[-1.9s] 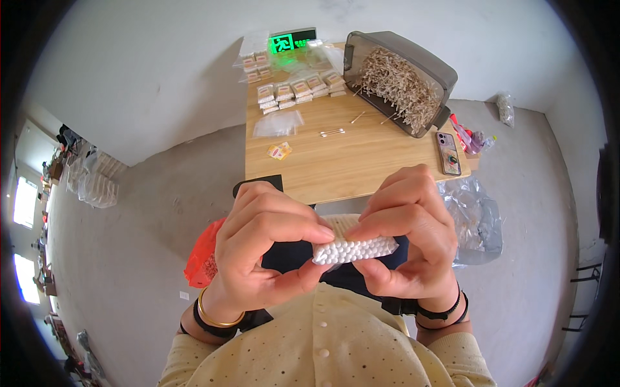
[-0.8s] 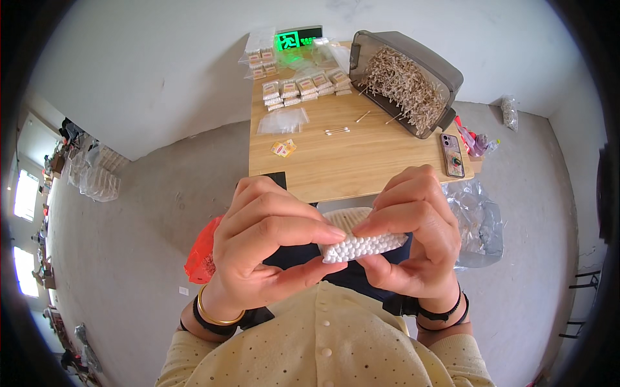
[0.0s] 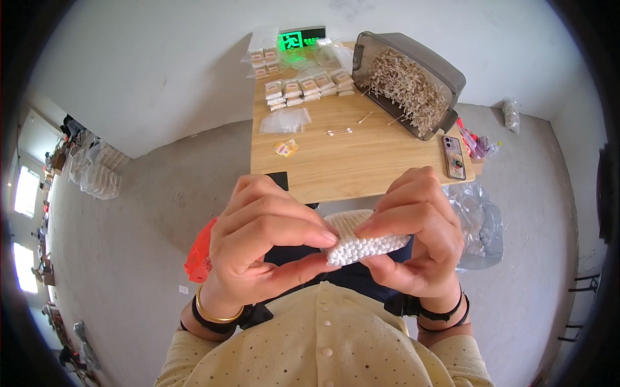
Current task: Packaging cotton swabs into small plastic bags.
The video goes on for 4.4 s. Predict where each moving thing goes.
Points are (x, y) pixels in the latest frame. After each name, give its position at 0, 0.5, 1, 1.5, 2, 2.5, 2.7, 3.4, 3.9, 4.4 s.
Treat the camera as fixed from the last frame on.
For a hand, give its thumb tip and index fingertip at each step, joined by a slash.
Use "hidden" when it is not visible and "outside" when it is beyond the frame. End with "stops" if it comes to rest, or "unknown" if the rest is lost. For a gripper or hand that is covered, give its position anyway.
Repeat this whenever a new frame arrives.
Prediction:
filled packet of cotton swabs: (361, 240) (353, 239) (353, 240) (353, 239) (350, 243) (351, 236) (350, 238) (336, 220) (337, 201) (353, 204)
left hand: (339, 262)/(322, 236) (334, 257)/(317, 238) (338, 253)/(334, 238) (341, 252)/(336, 228) (332, 260)/(323, 234) (338, 251)/(329, 226) (336, 249)/(331, 229) (337, 234)/(329, 210) (340, 223)/(337, 198) (346, 228)/(336, 194)
right hand: (355, 253)/(359, 228) (349, 258)/(356, 233) (348, 260)/(356, 231) (355, 252)/(356, 226) (352, 255)/(352, 229) (356, 250)/(354, 225) (355, 252)/(353, 227) (353, 231)/(361, 217) (363, 212)/(365, 201) (364, 221)/(381, 196)

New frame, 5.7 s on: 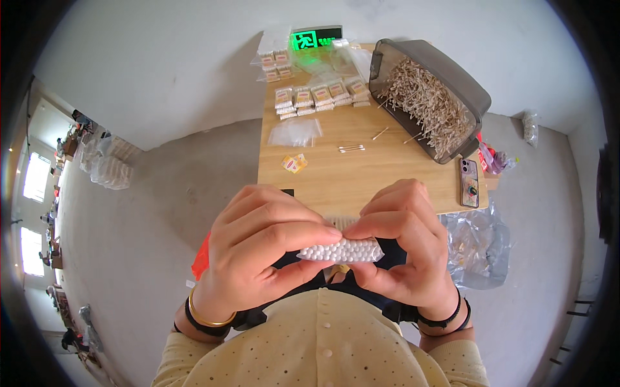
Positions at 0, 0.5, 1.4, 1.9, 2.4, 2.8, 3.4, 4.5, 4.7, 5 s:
filled packet of cotton swabs: (341, 245) (316, 253) (306, 284) (305, 297) (304, 298) (308, 296) (311, 297) (302, 291) stops
left hand: (328, 250)/(332, 232) (307, 258)/(302, 248) (299, 294)/(292, 281) (301, 311)/(290, 281) (305, 308)/(296, 279) (307, 306)/(297, 287) (306, 310)/(300, 288) (305, 296)/(301, 284) (302, 296)/(300, 280) (302, 300)/(294, 273)
right hand: (348, 258)/(351, 230) (319, 263)/(317, 238) (320, 294)/(313, 273) (315, 306)/(315, 284) (322, 310)/(317, 285) (329, 302)/(325, 285) (334, 301)/(326, 285) (321, 295)/(324, 277) (319, 302)/(322, 276) (324, 298)/(324, 277)

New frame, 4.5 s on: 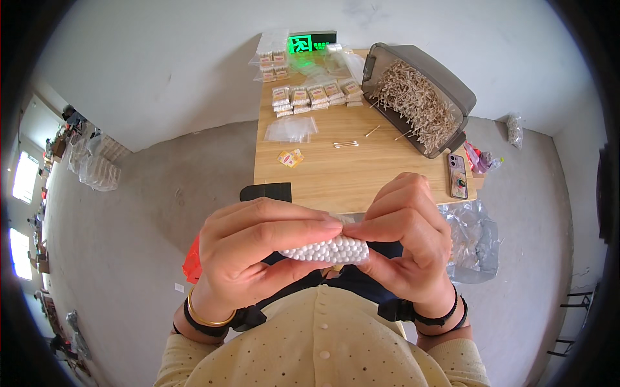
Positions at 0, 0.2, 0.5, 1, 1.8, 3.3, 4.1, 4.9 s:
filled packet of cotton swabs: (328, 247) (325, 245) (326, 242) (306, 191) (327, 160) (348, 182) (312, 147) (323, 143)
left hand: (330, 253)/(335, 229) (328, 253)/(331, 227) (329, 256)/(323, 223) (309, 209)/(294, 174) (322, 142)/(330, 157) (337, 168)/(338, 169) (305, 140)/(318, 139) (316, 147)/(308, 145)
right hand: (343, 256)/(350, 230) (343, 261)/(349, 227) (347, 255)/(353, 226) (339, 227)/(351, 169) (355, 149)/(353, 167) (353, 164)/(353, 173) (335, 154)/(332, 163) (334, 144)/(337, 150)

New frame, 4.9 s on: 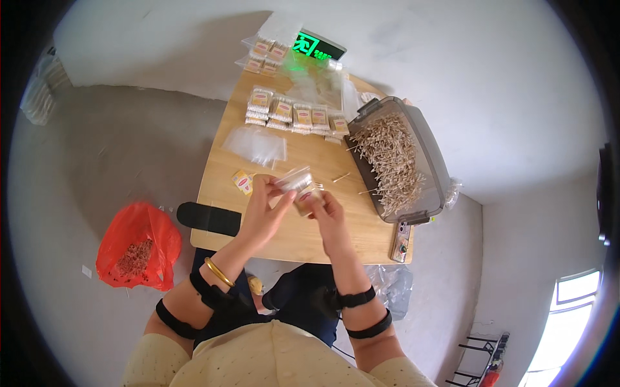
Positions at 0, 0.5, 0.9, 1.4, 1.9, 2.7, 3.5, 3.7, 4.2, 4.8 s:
filled packet of cotton swabs: (305, 194) (345, 125) (337, 126) stops
small empty clear plastic bag: hidden hidden hidden hidden hidden (303, 148) (272, 178) (278, 189) (253, 216) (271, 252)
left hand: (292, 192)/(279, 183) (268, 217)/(268, 217) (267, 219)/(268, 217) (268, 217)/(271, 214) (264, 229)/(263, 225) (256, 211)/(256, 209) (285, 184)/(276, 195) (281, 196)/(277, 201) (268, 234)/(266, 234) (274, 281)/(298, 248)
right hand: (310, 193)/(308, 196) (346, 129)/(348, 133) (345, 132)/(347, 131) (324, 191)/(329, 185) (284, 158)/(287, 146) (298, 151)/(302, 145) (292, 188)/(287, 187) (286, 198)/(280, 197) (278, 227)/(273, 224) (273, 250)/(270, 246)

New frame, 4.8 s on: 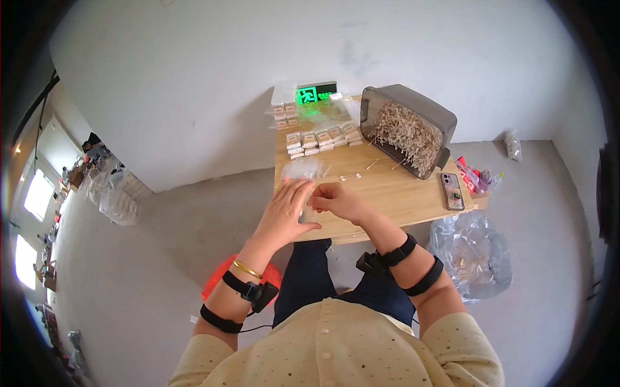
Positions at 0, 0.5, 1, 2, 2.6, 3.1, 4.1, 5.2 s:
small empty clear plastic bag: (307, 200) (302, 218) (314, 223) (275, 232) (242, 239) (260, 227) (270, 221) (270, 221)
left hand: (318, 223)/(312, 182) (310, 232)/(302, 201) (322, 238)/(314, 210) (289, 243)/(275, 220) (257, 247)/(245, 234) (268, 239)/(263, 222) (327, 229)/(320, 213) (359, 202)/(354, 182)
right hand: (311, 203)/(311, 203) (304, 220)/(304, 217) (319, 228)/(319, 230) (288, 227)/(291, 235) (315, 220)/(316, 229) (333, 217)/(333, 228) (350, 206)/(352, 209) (375, 172)/(374, 169)

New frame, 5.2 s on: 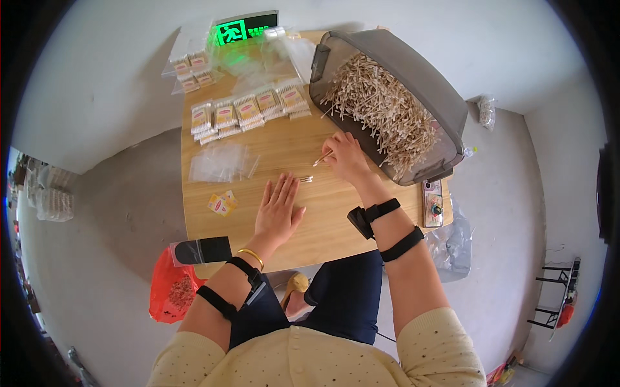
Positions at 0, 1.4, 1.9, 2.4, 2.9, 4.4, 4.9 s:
small bunch of loose cotton swabs: hidden (319, 145) (300, 170) (307, 174) (307, 174) hidden hidden
left hand: (302, 208)/(294, 179) (301, 214)/(296, 185) (301, 232)/(297, 203) (301, 233)/(298, 206) (294, 198)/(288, 169) (284, 186)/(277, 158) unknown
right hand: (325, 157)/(325, 153) (327, 175)/(324, 157) (306, 167)/(308, 152) (295, 150)/(298, 150) (311, 186)/(317, 165) (406, 251)/(408, 251) (424, 278)/(424, 277)

